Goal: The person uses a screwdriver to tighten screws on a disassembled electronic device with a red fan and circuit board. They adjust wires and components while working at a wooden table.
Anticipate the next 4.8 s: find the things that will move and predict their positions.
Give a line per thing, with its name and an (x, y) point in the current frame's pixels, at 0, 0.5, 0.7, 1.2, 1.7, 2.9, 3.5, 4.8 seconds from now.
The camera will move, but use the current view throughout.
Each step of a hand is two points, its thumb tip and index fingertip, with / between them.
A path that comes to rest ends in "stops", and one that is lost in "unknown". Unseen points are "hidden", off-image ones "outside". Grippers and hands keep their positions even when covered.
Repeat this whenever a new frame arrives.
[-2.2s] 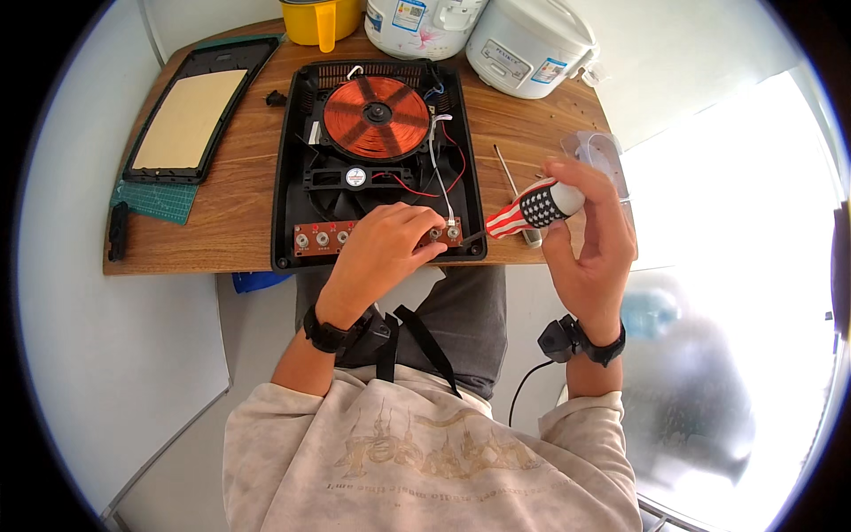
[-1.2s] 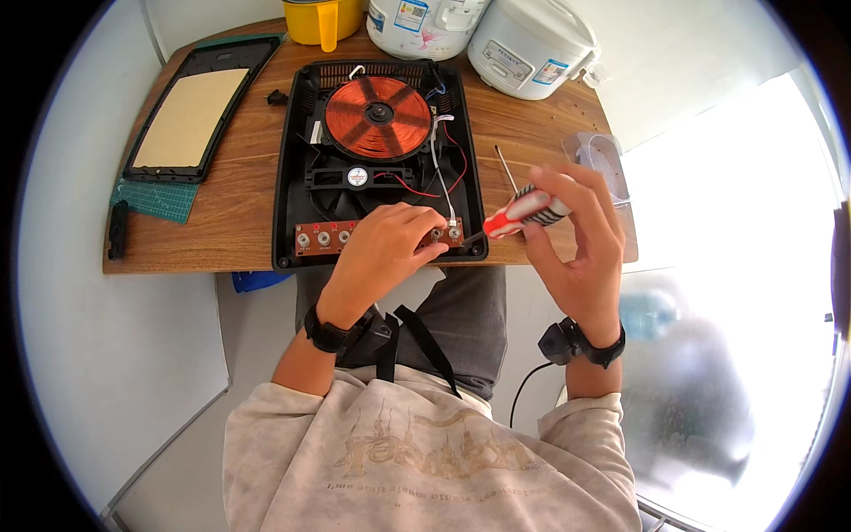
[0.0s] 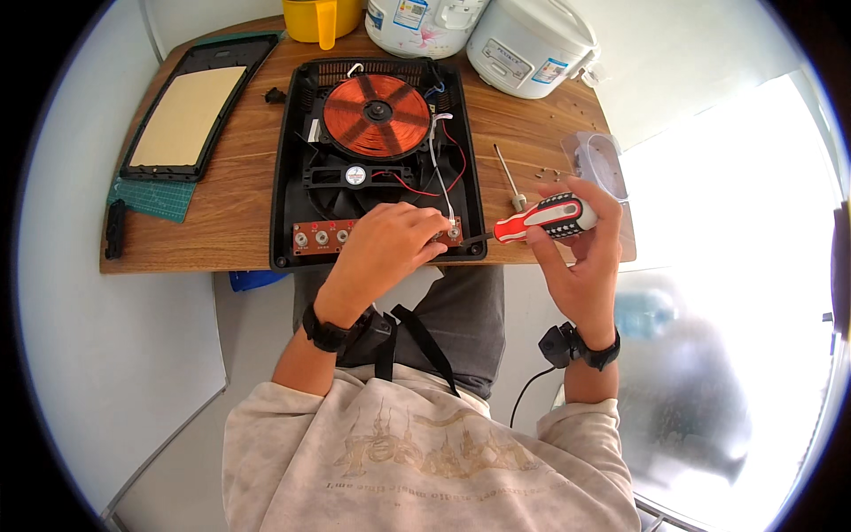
red and white flag-pattern screwdriver: (536, 221) (554, 223) (552, 226) (544, 223) (511, 229) (524, 217) (521, 211) (548, 208)
left hand: (443, 249)/(439, 229) (443, 252)/(440, 228) (443, 250)/(440, 228) (442, 250)/(436, 226) (445, 247)/(455, 214) (437, 246)/(431, 228) (437, 246)/(435, 229) (440, 248)/(440, 231)
right hand: (528, 230)/(563, 181) (552, 229)/(594, 186) (551, 232)/(592, 189) (538, 231)/(574, 188) (507, 243)/(521, 193) (526, 225)/(528, 182) (500, 229)/(521, 179) (539, 220)/(567, 178)

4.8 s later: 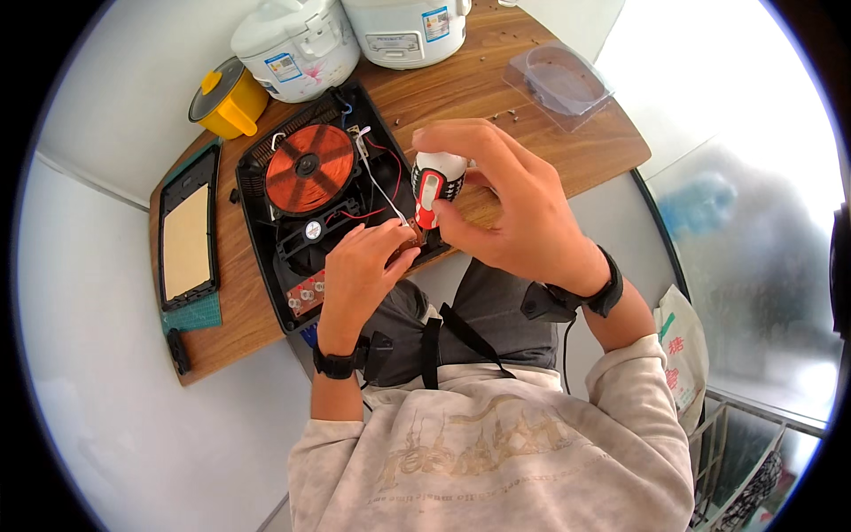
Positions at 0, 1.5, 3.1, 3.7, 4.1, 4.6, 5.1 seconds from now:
red and white flag-pattern screwdriver: (432, 186) (466, 188) (582, 211) (615, 246) (627, 261) (616, 260) (594, 270)
left hand: (414, 251)/(405, 236) (410, 252)/(412, 233) (410, 237)/(408, 232) (507, 130)/(503, 127) (521, 131)/(521, 129) (523, 134)/(527, 122) (263, 282)/(254, 269)
right hand: (441, 199)/(422, 148) (471, 199)/(471, 147) (618, 215)/(633, 206) (648, 256)/(658, 256) (660, 272)/(666, 273) (651, 269)/(655, 266) (631, 268)/(629, 246)

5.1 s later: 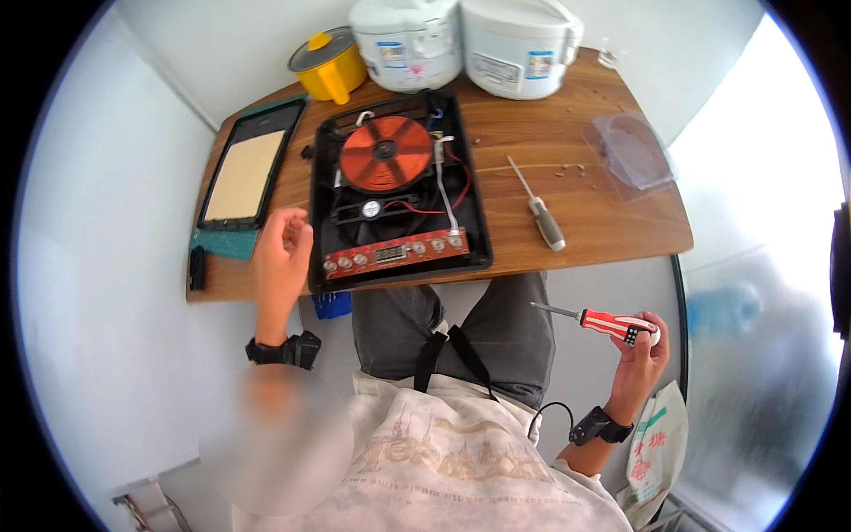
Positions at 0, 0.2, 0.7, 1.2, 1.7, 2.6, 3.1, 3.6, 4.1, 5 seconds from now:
red and white flag-pattern screwdriver: (606, 323) (583, 313) (476, 282) (278, 217) (290, 185) (530, 190) (521, 212) (518, 220) (518, 220) hidden
grey and white screwdriver: (540, 211) (540, 211) (540, 211) (540, 211) (540, 211) (540, 211) (540, 211) (569, 227) (552, 204) (329, 218)
left hand: (312, 230)/(308, 215) (316, 271)/(311, 259) (346, 282)/(329, 253) (346, 285)/(334, 258) (343, 287)/(332, 266) stops
right hand: (640, 330)/(644, 311) (626, 316)/(631, 293) (519, 286)/(540, 235) (285, 236)/(287, 182) (301, 198)/(300, 152) (546, 206)/(572, 195) (541, 229)/(554, 206) (576, 251)/(586, 231) (567, 229)/(571, 207) (335, 227)/(338, 202)

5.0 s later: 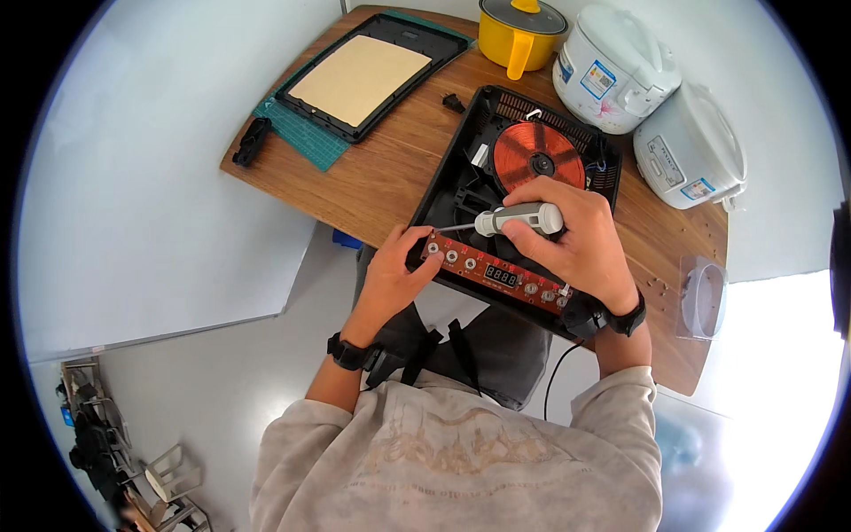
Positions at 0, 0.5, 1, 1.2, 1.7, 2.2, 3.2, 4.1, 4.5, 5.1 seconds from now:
grey and white screwdriver: (505, 221) (486, 217) (485, 221) (483, 227) (480, 251) (488, 241) (408, 224) (378, 244) (422, 241) (471, 177)
left hand: (436, 253)/(430, 229) (439, 255)/(433, 231) (438, 256)/(433, 231) (440, 256)/(435, 230) (439, 255)/(434, 231) (439, 256)/(435, 232) (444, 259)/(435, 231) (447, 254)/(439, 229) (447, 249)/(441, 225) (438, 275)/(432, 252)
right hand: (504, 230)/(515, 205) (508, 232)/(516, 210) (509, 229)/(519, 209) (506, 238)/(516, 216) (478, 280)/(496, 238) (500, 248)/(515, 200) (459, 218)/(481, 184) (461, 218)/(462, 185) (474, 208)/(478, 178) (499, 234)/(489, 199)

